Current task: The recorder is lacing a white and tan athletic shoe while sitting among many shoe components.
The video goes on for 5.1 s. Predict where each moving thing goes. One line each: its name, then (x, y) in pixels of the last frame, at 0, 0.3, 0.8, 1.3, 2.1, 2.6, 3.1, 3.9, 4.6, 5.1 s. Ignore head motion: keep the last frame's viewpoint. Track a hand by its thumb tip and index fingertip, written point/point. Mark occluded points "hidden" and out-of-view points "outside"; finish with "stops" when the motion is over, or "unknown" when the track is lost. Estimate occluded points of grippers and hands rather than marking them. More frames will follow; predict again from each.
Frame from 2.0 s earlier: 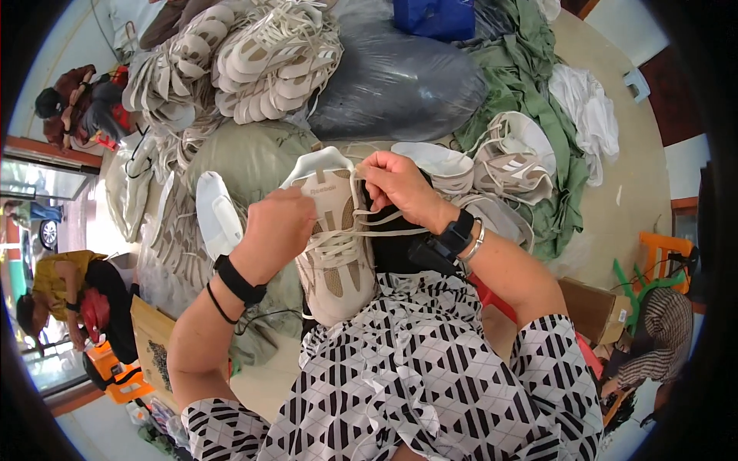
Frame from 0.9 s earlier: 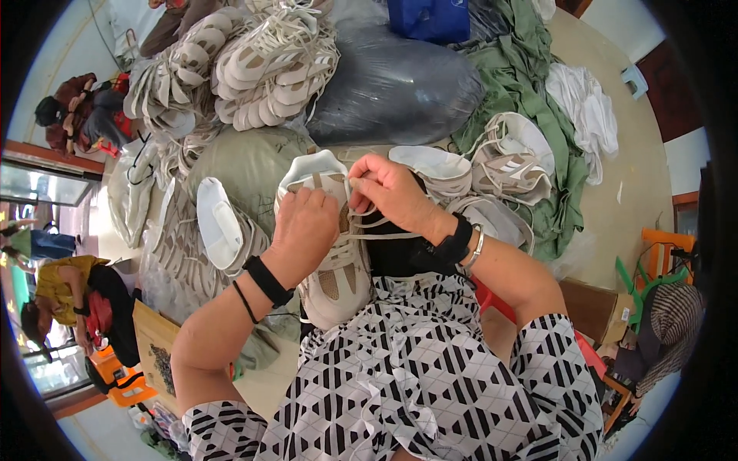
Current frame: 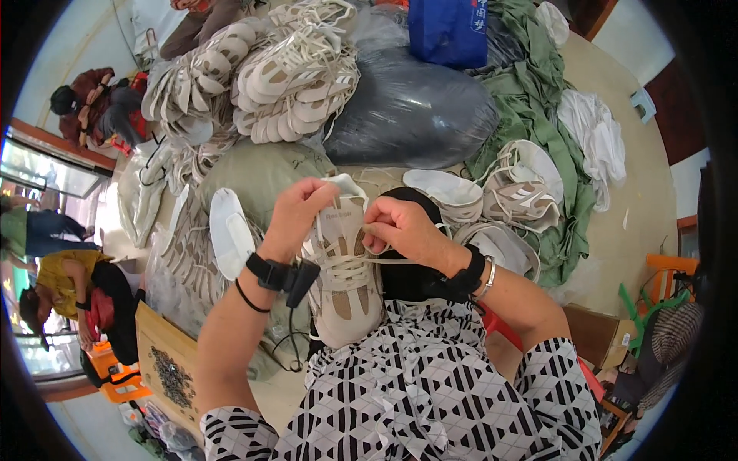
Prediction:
cream flat shoelace: (351, 263) (347, 261) (346, 260) (351, 260) (345, 261) (347, 260) (345, 257) (344, 262) (352, 243) (349, 253)
left hand: (334, 189)/(335, 195) (338, 198)/(339, 204) (337, 193)/(338, 197) (355, 237)/(350, 234) (326, 244)/(324, 236) (328, 250)/(326, 241) (330, 247)/(330, 242) (297, 239)/(300, 258) (152, 245)/(152, 234) (323, 252)/(317, 249)
right hand: (369, 228)/(367, 228) (364, 243)/(365, 236) (360, 243)/(361, 237) (370, 234)/(373, 229) (359, 245)/(353, 240) (362, 240)/(357, 234) (352, 234)/(357, 235) (368, 254)/(366, 251) (562, 179)/(553, 175) (376, 239)/(377, 232)

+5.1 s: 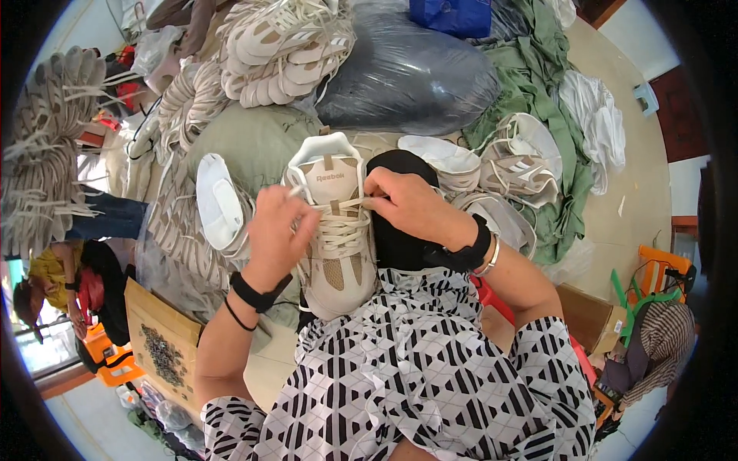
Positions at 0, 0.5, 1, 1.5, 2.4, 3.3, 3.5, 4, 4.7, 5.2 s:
cream flat shoelace: (340, 217) (341, 215) (336, 217) (336, 216) (346, 211) (335, 217) (334, 222) (335, 224) (338, 232) (332, 226)
left hand: (312, 215)/(306, 212) (296, 216)/(289, 214) (289, 203)/(287, 205) (288, 195)/(286, 195) (317, 202)/(315, 180) (307, 230)/(306, 227) (277, 213)/(281, 200) (315, 218)/(317, 209) (324, 243)/(328, 236) (303, 221)/(293, 208)
right hand: (369, 202)/(371, 194) (409, 191)/(413, 182) (365, 235)/(365, 228) (371, 219)/(372, 210) (403, 177)/(402, 164) (379, 182)/(370, 163) (376, 207)/(367, 202) (365, 215)/(368, 211) (365, 212)/(373, 213) (368, 210)/(371, 207)

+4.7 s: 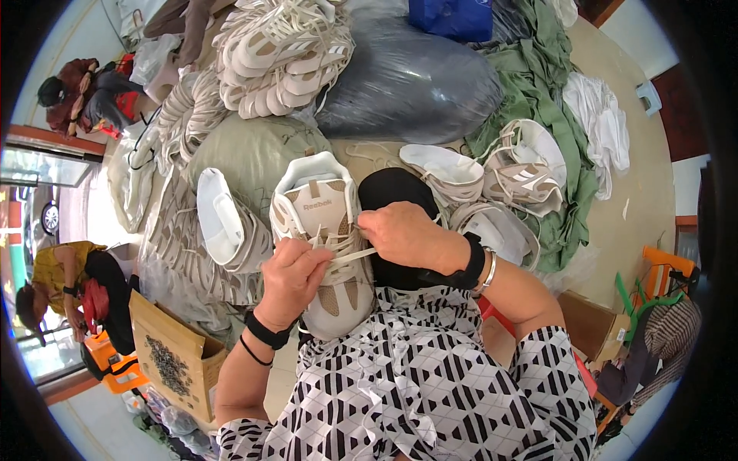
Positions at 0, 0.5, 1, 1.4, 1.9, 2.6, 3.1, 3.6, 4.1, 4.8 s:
left hand: (324, 262)/(328, 256) (302, 241)/(292, 229) (312, 232)/(307, 225) (310, 229)/(309, 223) (317, 233)/(309, 224) (320, 224)/(317, 216) (312, 237)/(306, 229) (318, 243)/(312, 248) (313, 231)/(316, 226) (324, 216)/(318, 212)
right hand: (365, 231)/(372, 231) (368, 229)/(370, 225) (371, 213)/(361, 211) (371, 215)/(367, 209) (351, 135)/(345, 150) (366, 234)/(372, 235) (358, 257)/(355, 258) (346, 237)/(347, 228) (354, 238)/(351, 227) (350, 215)/(354, 215)

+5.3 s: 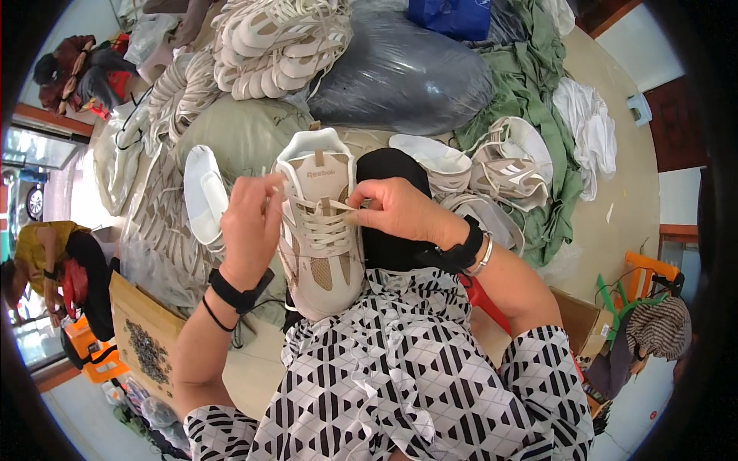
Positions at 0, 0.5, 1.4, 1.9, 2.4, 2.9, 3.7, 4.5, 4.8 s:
left hand: (283, 197)/(278, 182) (300, 206)/(303, 194) (287, 200)/(282, 197) (223, 222)/(228, 214) (286, 211)/(289, 213) (292, 212)/(290, 217) (283, 211)/(285, 186) (304, 181)/(306, 150) (320, 158)/(332, 110)
right hand: (353, 210)/(354, 213) (348, 215)/(358, 198) (354, 237)/(367, 237) (368, 192)/(369, 180) (502, 37)/(506, 75) (442, 136)/(424, 123) (308, 206)/(300, 203) (258, 266)/(253, 258) (282, 275)/(270, 271)

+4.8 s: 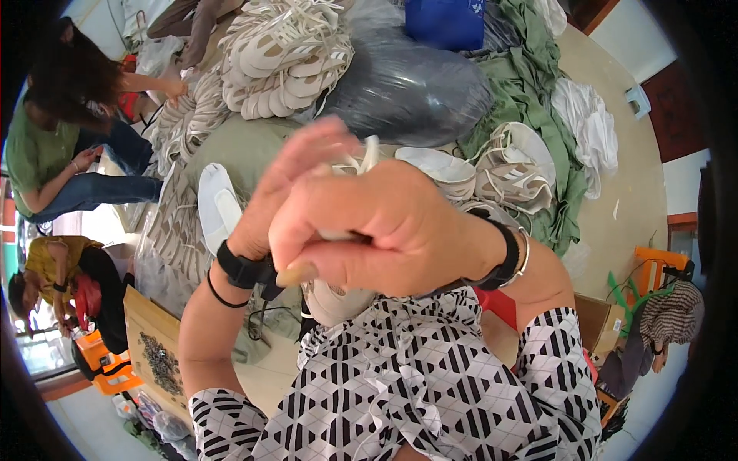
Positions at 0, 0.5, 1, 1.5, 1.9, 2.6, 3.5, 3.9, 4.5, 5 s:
cream flat shoelace: hidden (335, 218) (335, 216) (334, 217) (334, 221) (337, 222) (339, 214) (339, 214) (331, 224) (318, 232)
left hand: (332, 170)/(340, 127) (226, 127)/(241, 120) (219, 193)/(227, 198) (315, 227)/(302, 226) (306, 224)/(299, 224) (315, 205)/(313, 196) (317, 226)/(313, 214) (309, 219)/(301, 209) (237, 225)/(242, 262) (143, 267)/(140, 254)
right hand: (303, 269)/(294, 265) (353, 193)/(357, 183) (408, 181)/(404, 169) (407, 119)/(391, 111) (360, 222)/(359, 215) (351, 213)/(365, 210) (461, 117)/(443, 107) (576, 137)/(574, 129) (395, 160)/(388, 150) (365, 209)/(363, 207)

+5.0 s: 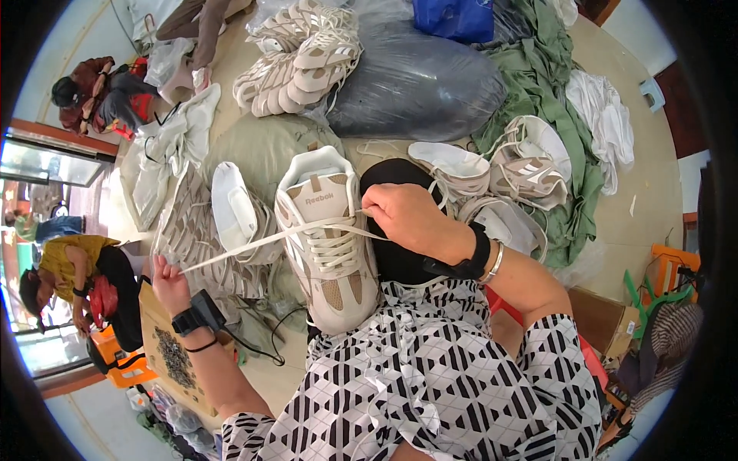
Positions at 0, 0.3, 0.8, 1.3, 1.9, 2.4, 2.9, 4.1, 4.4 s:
white and tan athletic shoe: (329, 240) (328, 240) (330, 238) (341, 239) (343, 235) (344, 238) (341, 233) stops
cream flat shoelace: (326, 229) (327, 228) (332, 224) (346, 224) (350, 219) (354, 223) (352, 220) (340, 231) (338, 231)
left hand: (156, 264)/(154, 252) (188, 252)/(183, 238) (283, 212)/(285, 194) (300, 201)/(294, 176) (323, 197)/(331, 190) (323, 200)/(330, 197) (317, 221)/(316, 224) (308, 217)/(301, 199) (310, 223)/(299, 202)
right hand: (370, 207)/(369, 205) (369, 215)/(372, 214) (368, 203)/(371, 199) (388, 207)/(378, 199) (379, 201)/(379, 199) (339, 146)/(348, 153) (386, 129)/(379, 126) (326, 209)/(320, 207) (328, 206)/(330, 204)

